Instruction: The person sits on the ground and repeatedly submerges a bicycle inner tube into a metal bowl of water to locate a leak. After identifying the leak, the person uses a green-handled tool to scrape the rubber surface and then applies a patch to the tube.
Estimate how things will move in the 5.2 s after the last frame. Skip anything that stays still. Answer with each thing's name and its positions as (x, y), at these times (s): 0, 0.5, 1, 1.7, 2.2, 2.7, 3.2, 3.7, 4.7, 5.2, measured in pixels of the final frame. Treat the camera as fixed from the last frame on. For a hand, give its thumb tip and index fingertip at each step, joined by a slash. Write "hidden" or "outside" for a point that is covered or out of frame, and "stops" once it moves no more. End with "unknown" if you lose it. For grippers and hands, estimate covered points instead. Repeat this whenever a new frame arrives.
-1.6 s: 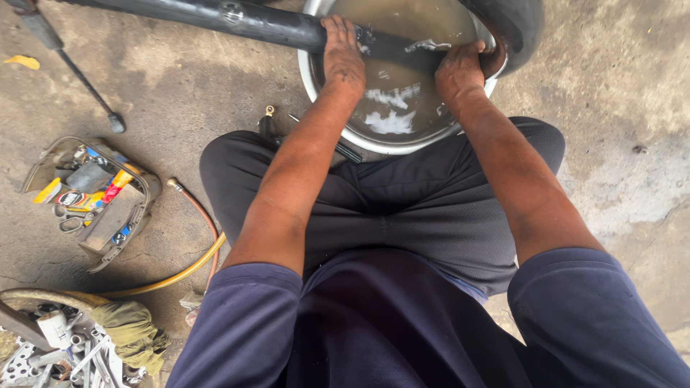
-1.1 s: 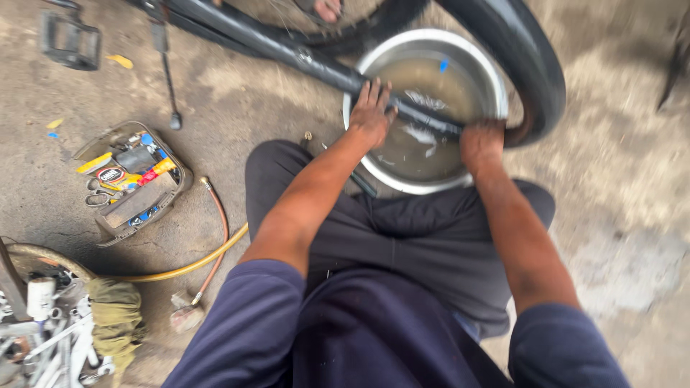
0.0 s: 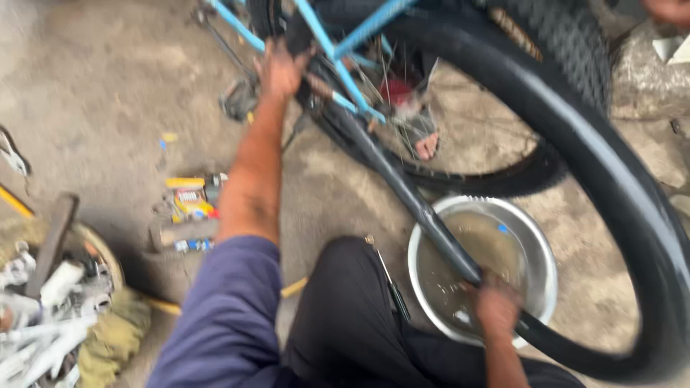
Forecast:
black bicycle inner tube: (447, 246) (483, 234) (499, 268) (480, 278) (470, 275) (471, 275) (470, 273) (472, 277) (493, 285) (494, 285)
right hand: (462, 287)/(487, 268) (525, 291)/(546, 283) (519, 326)/(544, 315) (501, 316)/(517, 318) (488, 310)/(499, 309) (492, 310)/(500, 313) (489, 308)/(498, 310) (491, 308)/(500, 313) (508, 324)/(538, 316) (507, 325)/(537, 318)

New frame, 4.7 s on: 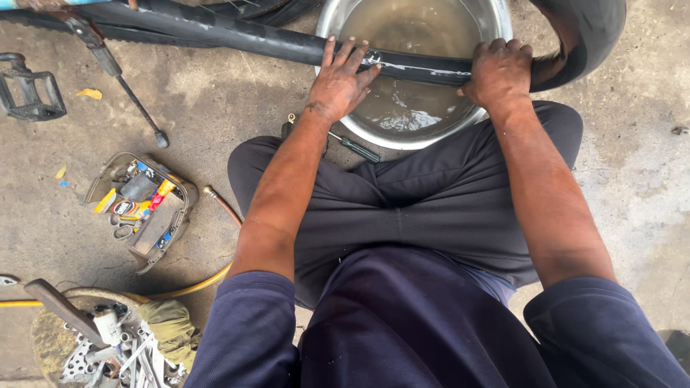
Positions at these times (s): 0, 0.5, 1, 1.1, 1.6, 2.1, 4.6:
black bicycle inner tube: (420, 68) (421, 67) (421, 66) (420, 69) (408, 70) (402, 68) (273, 61)
left hand: (367, 91)/(379, 67) (369, 74)/(370, 42) (376, 69)/(366, 40) (377, 68)/(367, 44) (360, 58)/(350, 45) (356, 55)/(348, 48) (118, 19)/(98, 6)
right hand: (461, 93)/(487, 55) (462, 94)/(488, 58) (462, 93)/(487, 56) (459, 96)/(483, 60) (456, 79)/(468, 63) (454, 82)/(462, 71) (322, 87)/(328, 48)

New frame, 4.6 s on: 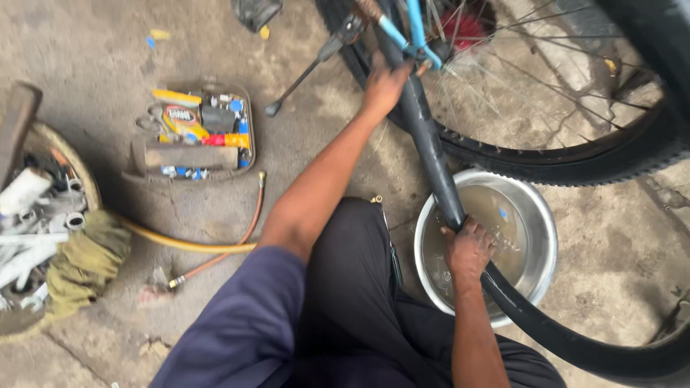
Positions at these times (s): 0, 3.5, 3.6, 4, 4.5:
black bicycle inner tube: (444, 194) (519, 269) (513, 262) (526, 267) (522, 271)
right hand: (443, 234)/(470, 223) (577, 360)/(587, 365) (577, 345)/(590, 348) (560, 329)/(573, 323) (551, 326)/(561, 310)

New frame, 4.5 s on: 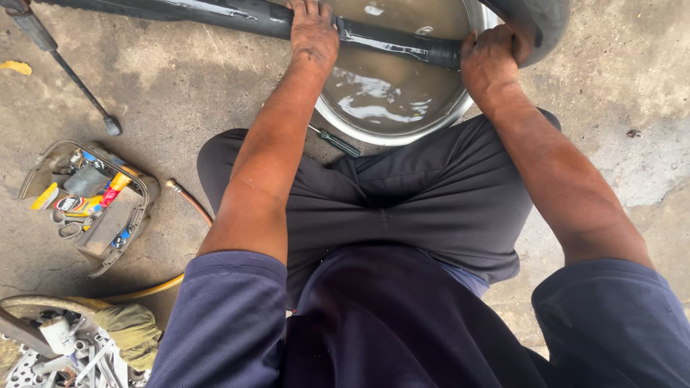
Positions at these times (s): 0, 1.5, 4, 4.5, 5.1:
black bicycle inner tube: (399, 44) (374, 42) (350, 17) (396, 4) (378, 34)
left hand: (324, 45)/(322, 30) (300, 65)/(298, 54) unknown
right hand: (477, 60)/(477, 31) (445, 53)/(450, 35) (403, 54)/(419, 14) (476, 57)/(506, 24) (431, 57)/(453, 24)

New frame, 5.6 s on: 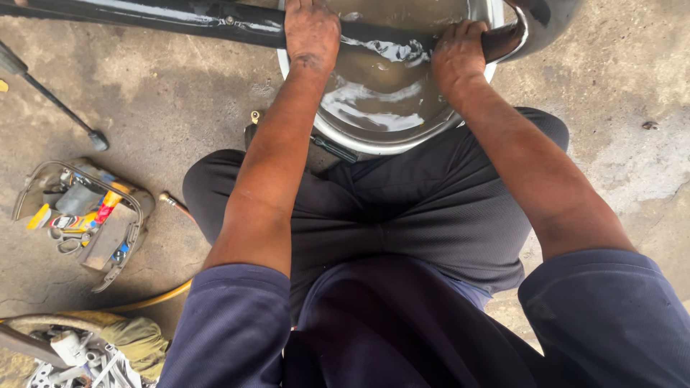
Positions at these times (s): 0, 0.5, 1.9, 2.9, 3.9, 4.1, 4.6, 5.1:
black bicycle inner tube: (386, 44) (386, 41) (381, 35) (360, 82) (351, 42) (362, 46) (409, 119) (464, 187)
left hand: (324, 28)/(321, 22) (323, 26)/(319, 24) (321, 26)/(319, 12) (193, 139)/(178, 126) (164, 262)/(155, 257) (170, 264)/(161, 257) (139, 259)/(119, 245) unknown
right hand: (446, 61)/(455, 36) (444, 57)/(453, 36) (436, 47)/(444, 27) (417, 117)/(421, 103) (470, 75)/(476, 66) (479, 70)/(486, 61) (541, 64)/(556, 51) (506, 250)/(465, 215)

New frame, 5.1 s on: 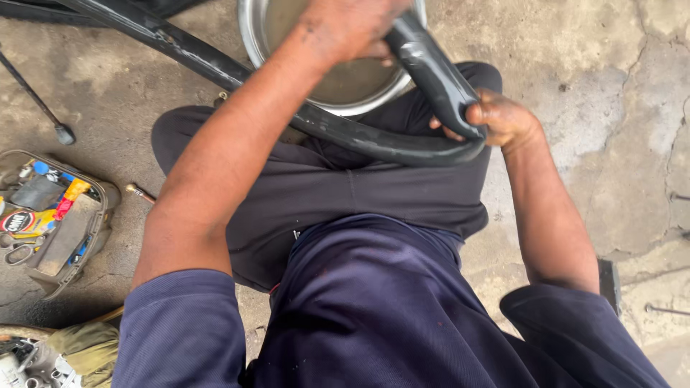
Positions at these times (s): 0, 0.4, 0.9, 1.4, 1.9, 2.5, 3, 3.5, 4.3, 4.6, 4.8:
black bicycle inner tube: (431, 75) (341, 83) (342, 82) (339, 85) (318, 86) (307, 75) (305, 50) (315, 35) (177, 62) (318, 30) (328, 25)
grey piece of sandpaper: (37, 193) (37, 193) (37, 193) (37, 193) (37, 193) (37, 193) (37, 193) (37, 193) (37, 193) (57, 221) (75, 263)
right hand: (471, 111)/(434, 114) (378, 64)/(380, 71) (361, 65)/(365, 83) (358, 76)/(366, 82) (347, 97)/(322, 95) (326, 105)/(304, 90) (335, 88)/(326, 51) (338, 79)/(340, 29) (298, 102)/(301, 55) (327, 84)/(330, 30) (353, 75)/(361, 18)

